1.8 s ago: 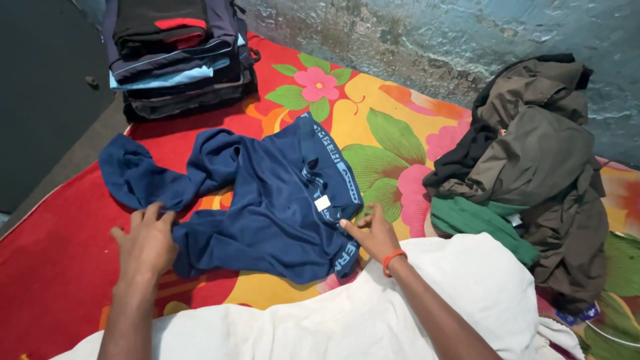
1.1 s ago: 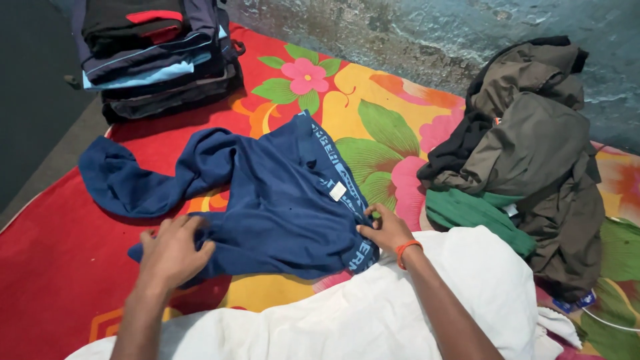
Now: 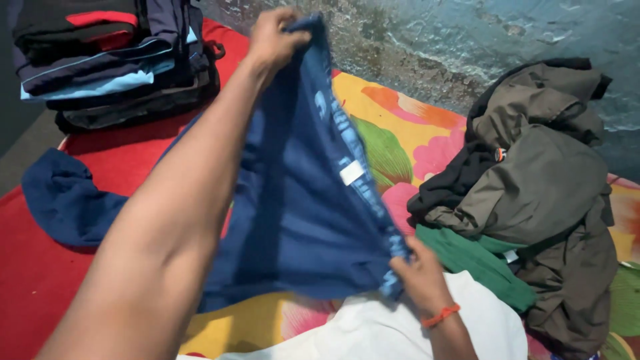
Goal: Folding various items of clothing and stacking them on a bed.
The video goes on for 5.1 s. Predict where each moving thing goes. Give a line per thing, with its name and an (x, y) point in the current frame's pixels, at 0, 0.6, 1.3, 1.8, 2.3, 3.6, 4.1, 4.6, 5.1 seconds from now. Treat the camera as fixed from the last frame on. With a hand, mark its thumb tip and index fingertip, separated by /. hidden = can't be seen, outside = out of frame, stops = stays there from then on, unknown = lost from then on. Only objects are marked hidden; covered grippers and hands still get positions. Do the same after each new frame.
navy blue thermal pants: (285, 190) (282, 205) (263, 210) (258, 213) (258, 209) (248, 210) (249, 211) (232, 221) (253, 216)
left hand: (307, 38)/(300, 23) (217, 222)/(209, 209) (113, 279)/(106, 270) (44, 293)/(23, 284) (15, 296)/(10, 267) outside outside outside (36, 317)/(16, 287)
right hand: (394, 261)/(394, 247) (308, 271)/(316, 252) (293, 274)/(287, 259) (295, 275)/(289, 262) (295, 275)/(290, 261) (146, 335)/(134, 311) (157, 334)/(138, 309) (167, 321)/(154, 309) (165, 340)/(164, 319)

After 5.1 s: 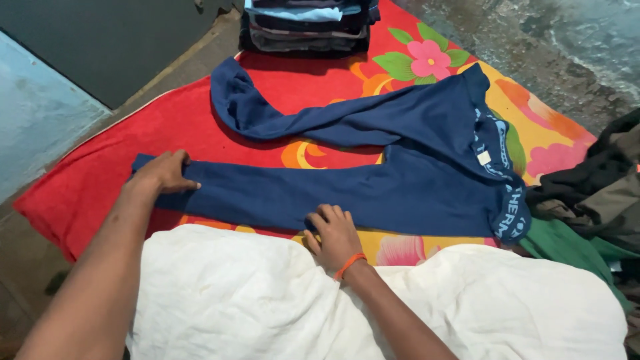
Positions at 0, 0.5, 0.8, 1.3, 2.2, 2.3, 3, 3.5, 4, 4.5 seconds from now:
navy blue thermal pants: (398, 160) (397, 156) (400, 151) (394, 143) (397, 155) (396, 154) (396, 169) (395, 162) (403, 148) (398, 148)
left hand: (197, 187)/(185, 161) (178, 171)/(166, 151) (226, 134)/(234, 101) (195, 57)/(186, 52) (119, 128)/(101, 119) (104, 111)/(89, 103) (101, 111)/(110, 110) (167, 109)/(139, 87) (300, 212)/(307, 173) (292, 227)/(303, 213)
right hand: (307, 233)/(309, 217) (363, 211)/(367, 204) (362, 182)/(370, 168) (354, 179)/(362, 168) (357, 179)/(366, 166) (359, 177)/(366, 167) (396, 85)/(398, 80) (420, 97)/(423, 88) (414, 202)/(416, 175) (521, 164)/(521, 171)

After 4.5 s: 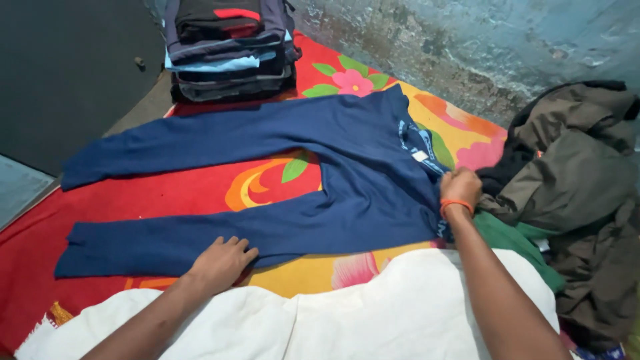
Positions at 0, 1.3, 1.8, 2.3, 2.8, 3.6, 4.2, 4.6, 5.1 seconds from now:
navy blue thermal pants: (335, 175) (338, 175) (335, 176) (338, 174) (338, 181) (327, 189) (328, 184) (278, 158) (256, 140)
left hand: (242, 269)/(251, 253) (260, 278)/(270, 261) (256, 269)/(267, 254) (255, 268)/(266, 254) (257, 280)/(265, 262) (174, 290)/(189, 258) (160, 261)/(164, 257) (131, 201)/(129, 192) (77, 153)/(74, 150)
right hand: (448, 171)/(451, 177) (374, 242)/(380, 218) (425, 213)/(444, 203) (420, 198)/(436, 182) (449, 222)/(461, 192) (433, 234)/(422, 213) (426, 209)/(429, 195) (425, 144)/(428, 141) (413, 95)/(414, 94)

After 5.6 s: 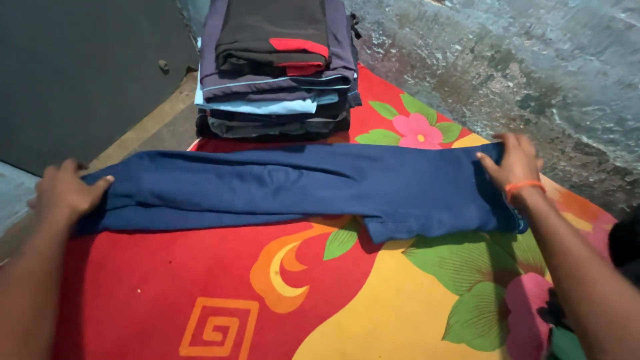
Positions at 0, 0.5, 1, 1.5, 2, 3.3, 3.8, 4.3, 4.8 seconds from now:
navy blue thermal pants: (305, 185) (309, 186) (310, 199) (325, 230) (318, 233) (322, 242) (325, 246) (321, 241) (322, 236)
left hand: (111, 183)/(80, 172) (100, 187)/(69, 195) (33, 177)/outside (106, 270)/(96, 273) (101, 244)/(93, 243) (206, 219)/(202, 217) (209, 211)/(185, 217) (165, 240)/(138, 234) (107, 260)/(88, 255)
right hand: (478, 160)/(494, 139) (479, 190)/(489, 201) (531, 182)/(536, 172) (487, 223)/(507, 214) (267, 284)/(265, 265) (305, 198)/(307, 195) (259, 268)/(268, 234) (202, 267)/(215, 237) (183, 259)/(187, 242)

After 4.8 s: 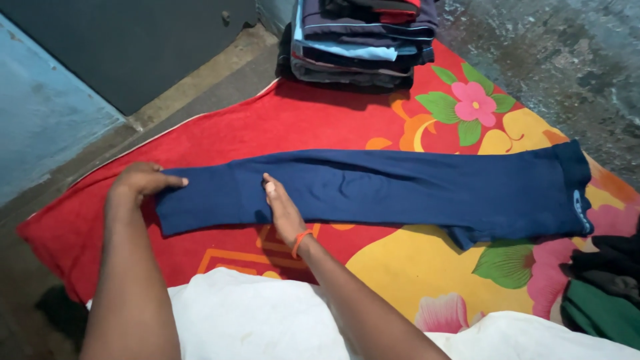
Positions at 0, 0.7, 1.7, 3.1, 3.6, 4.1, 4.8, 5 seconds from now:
navy blue thermal pants: (380, 190) (437, 193) (447, 197) (495, 205) (500, 207) (480, 207) (458, 249) (448, 245)
left hand: (185, 188)/(164, 183) (333, 142)/(321, 142) (296, 187)/(266, 165) (420, 245)/(416, 203) (415, 208)/(391, 182) (394, 186)/(383, 175) (375, 232)/(363, 206) (376, 234)/(363, 203)
right hand: (271, 185)/(265, 176) (354, 170)/(341, 165) (337, 204)/(352, 178) (472, 214)/(481, 210) (535, 229)/(563, 240) (546, 222)/(552, 229) (450, 263)/(470, 252) (422, 239)/(443, 232)

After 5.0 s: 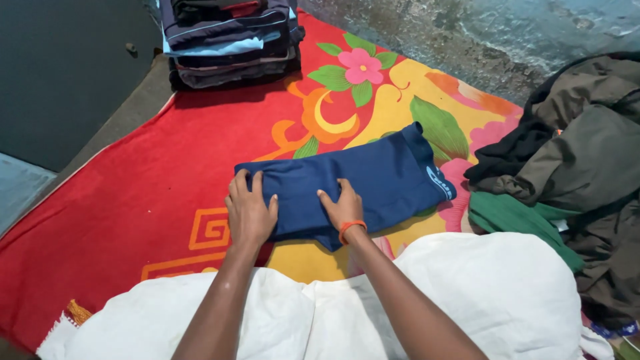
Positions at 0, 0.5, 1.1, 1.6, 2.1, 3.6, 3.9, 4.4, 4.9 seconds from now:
navy blue thermal pants: (342, 188) (342, 186) (347, 188) (347, 189) (349, 189) (402, 175) (404, 178) (402, 180) (371, 165)
left hand: (274, 196)/(256, 173) (288, 199)/(262, 169) (293, 202)/(277, 170) (273, 189)/(243, 167) (265, 193)/(232, 172) (385, 199)/(347, 185) (393, 199)/(360, 191) (379, 203)/(355, 192) (292, 169)/(313, 174)
right hand: (323, 190)/(342, 179) (334, 185)/(343, 174) (288, 194)/(298, 166) (304, 189)/(325, 157) (347, 205)/(357, 179) (436, 169)/(451, 170) (436, 172)/(439, 179) (434, 173)/(435, 167) (335, 223)/(332, 203)

